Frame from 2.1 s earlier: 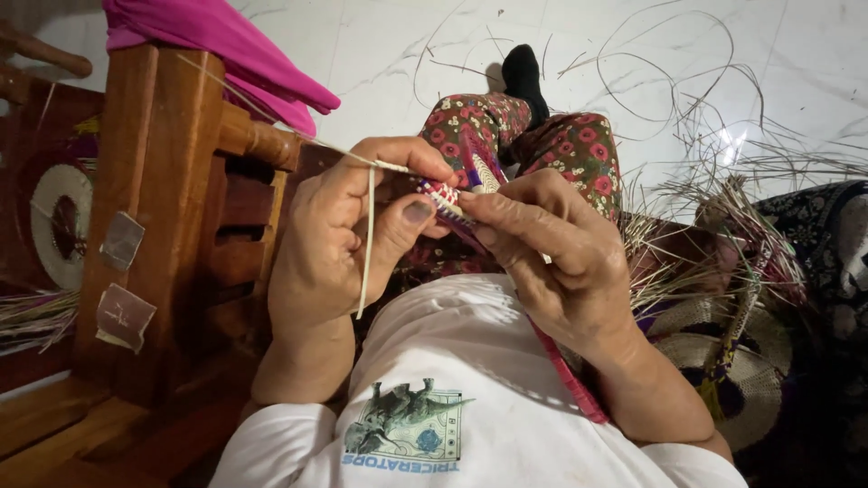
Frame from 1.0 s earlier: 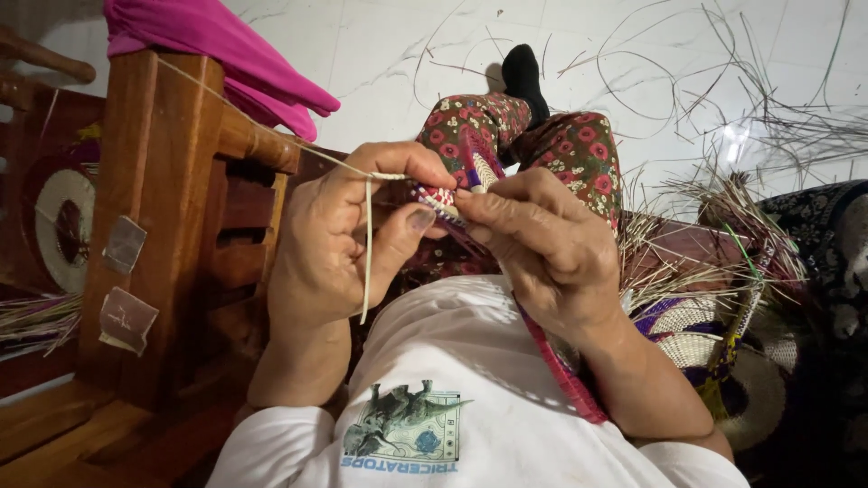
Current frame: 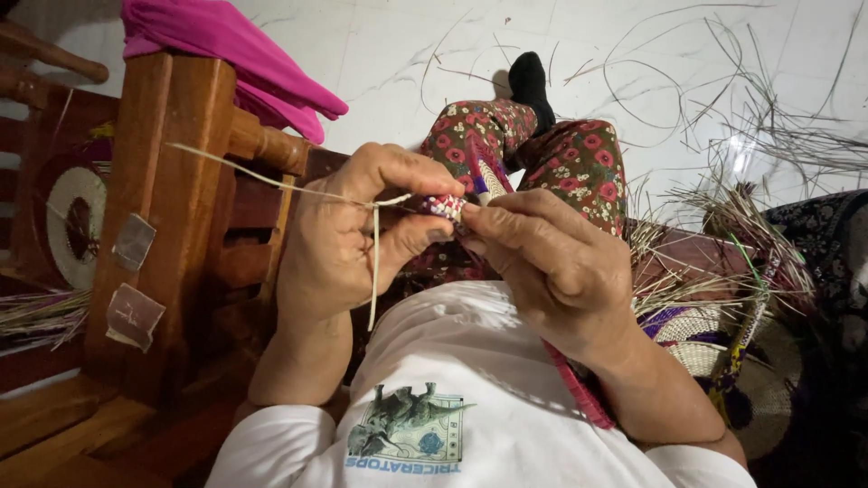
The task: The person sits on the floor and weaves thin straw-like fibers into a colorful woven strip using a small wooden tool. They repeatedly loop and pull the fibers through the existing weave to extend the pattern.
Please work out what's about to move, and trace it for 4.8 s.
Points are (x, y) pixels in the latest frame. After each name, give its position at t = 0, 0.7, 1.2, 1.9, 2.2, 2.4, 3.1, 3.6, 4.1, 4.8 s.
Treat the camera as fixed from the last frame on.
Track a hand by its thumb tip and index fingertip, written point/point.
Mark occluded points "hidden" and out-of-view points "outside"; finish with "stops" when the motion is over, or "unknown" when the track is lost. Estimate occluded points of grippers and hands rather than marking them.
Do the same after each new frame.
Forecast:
colorful woven straw piece with strip: (446, 207) (447, 219) (453, 224) (452, 228) (449, 227) (448, 225) (446, 233) (456, 221) (457, 220) (462, 232)
thin pale straw fiber: (376, 205) (376, 223) (382, 230) (384, 226) (381, 229) (382, 227) (394, 211) (415, 206) (423, 221) (429, 218)
left hand: (445, 219)/(441, 183) (447, 239)/(446, 200) (455, 246)/(453, 206) (450, 244)/(457, 207) (450, 247)/(450, 210) (448, 246)/(451, 206) (432, 226)/(421, 205) (435, 200)/(409, 195) (437, 211)/(430, 240) (430, 206)/(425, 234)
right hand: (472, 237)/(475, 214) (477, 233)/(468, 221) (474, 244)/(481, 231) (470, 243)/(481, 239) (462, 246)/(478, 235) (460, 238)/(478, 228) (463, 251)/(476, 240) (480, 244)/(476, 247) (450, 312)/(439, 263) (487, 270)/(472, 270)

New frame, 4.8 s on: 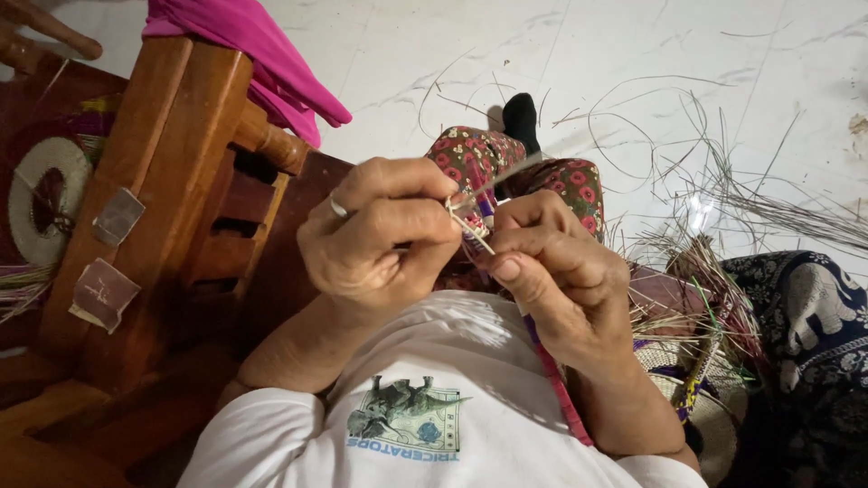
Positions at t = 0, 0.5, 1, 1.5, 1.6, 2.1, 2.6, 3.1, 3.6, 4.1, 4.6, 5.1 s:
colorful woven straw piece with strip: (477, 228) (478, 213) (472, 208) (452, 227) stops
thin pale straw fiber: (452, 210) (449, 206) (419, 193) (423, 194) (423, 193) (422, 193) (421, 193) (429, 191) (428, 190) (431, 191) (432, 188) (438, 188)
left hand: (454, 200)/(450, 222) (454, 264)/(461, 243) (449, 249)/(455, 223) (417, 207)/(411, 204) (420, 210)/(410, 209) (419, 203)/(405, 206) (415, 204)/(404, 207) (435, 212)/(429, 216) (425, 208)/(422, 211) (428, 210)/(428, 218) (431, 210)/(430, 216) (434, 210)/(433, 212)
right hand: (499, 262)/(482, 264) (472, 270)/(467, 252) (472, 260)/(467, 242) (457, 247)/(476, 240) (454, 248)/(476, 238) (450, 244)/(476, 239) (452, 246)/(478, 241) (457, 247)/(480, 235) (455, 250)/(471, 230) stops

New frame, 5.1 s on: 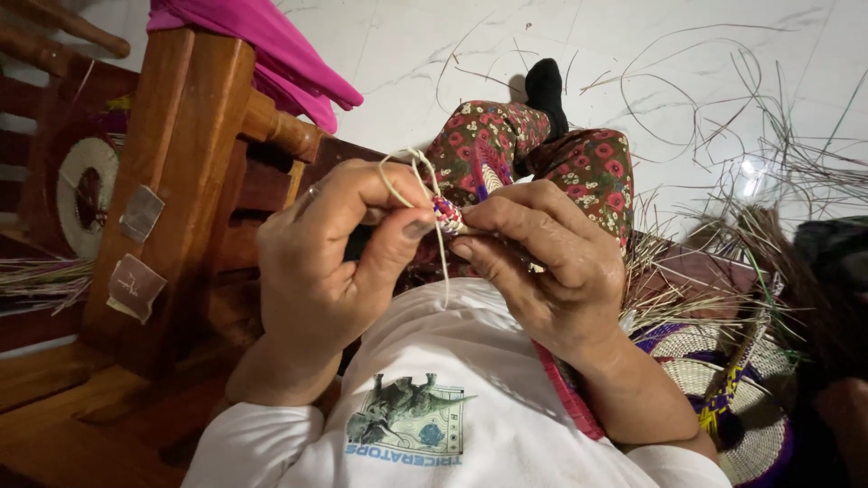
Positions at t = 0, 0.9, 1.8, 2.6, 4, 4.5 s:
left hand: (418, 206)/(419, 207) (422, 209)/(413, 207) (412, 198)/(413, 200) (411, 198)/(419, 205) (433, 214)/(429, 209) (440, 224)/(437, 204)
right hand: (458, 243)/(472, 216) (444, 240)/(464, 229) (442, 239)/(460, 223) (444, 240)/(465, 225) (451, 228)/(465, 217) (500, 221)/(474, 237)

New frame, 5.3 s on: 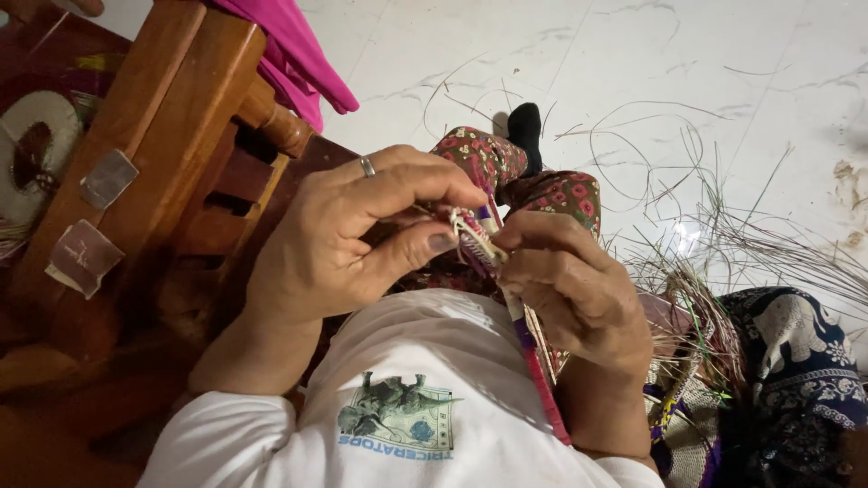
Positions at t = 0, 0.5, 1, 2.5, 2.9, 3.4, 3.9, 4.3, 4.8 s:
colorful woven straw piece with strip: (475, 241) (471, 247) (470, 249) (476, 254) (477, 254) (479, 250) (500, 253) (497, 244) (462, 224)
thin pale straw fiber: (477, 237) (489, 260) (498, 268) (510, 270) (507, 268) (511, 277) (503, 280) (478, 288) (406, 197)
small wooden tool: hidden hidden hidden hidden hidden hidden (511, 269) (507, 260) (465, 238)
left hand: (452, 238)/(473, 197) (457, 235)/(461, 207) (471, 235)/(455, 204) (447, 222)/(474, 224) (460, 243)/(479, 225) (459, 230)/(466, 215) (477, 245)/(490, 222) (486, 247)/(486, 224) (448, 212)/(456, 202)
right hand: (523, 278)/(506, 274) (536, 295)/(519, 294) (539, 291)/(533, 295) (559, 286)/(553, 287) (560, 290)/(556, 292) (563, 303)/(549, 303) (554, 348)/(538, 348) (592, 383)/(533, 369) (472, 257)/(482, 235)

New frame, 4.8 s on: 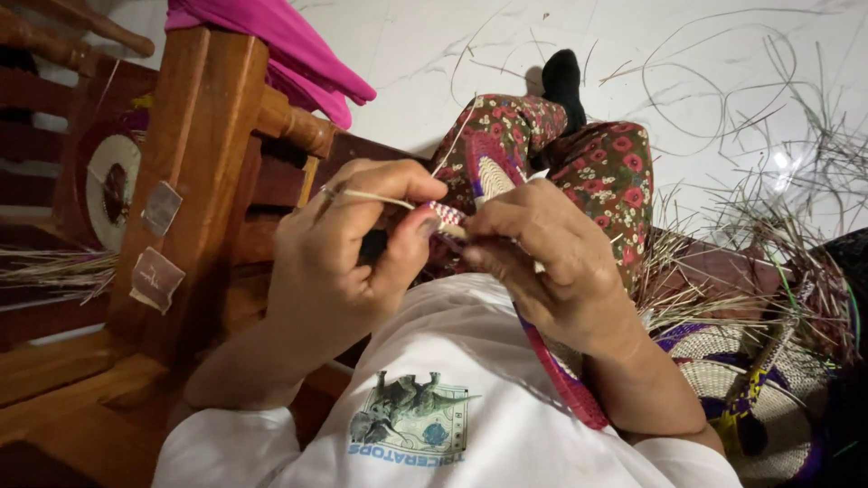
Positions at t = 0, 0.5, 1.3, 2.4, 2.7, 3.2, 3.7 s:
thin pale straw fiber: (377, 198) (366, 200) (436, 274) (425, 191) (447, 251) (404, 232) (419, 210)
small wooden tool: (454, 230) (459, 216) (471, 219) (465, 223) hidden hidden hidden
left hand: (425, 208)/(433, 195) (426, 190)/(444, 193) (403, 211)/(441, 200) (441, 254)/(401, 228) (457, 266)/(420, 231) (425, 233)/(406, 237) (398, 215)/(385, 216)
right hand: (466, 250)/(472, 225) (480, 224)/(469, 208) (458, 234)/(478, 215) (453, 239)/(473, 207) (455, 251)/(456, 243) (451, 244)/(457, 238) (448, 231)/(473, 221)

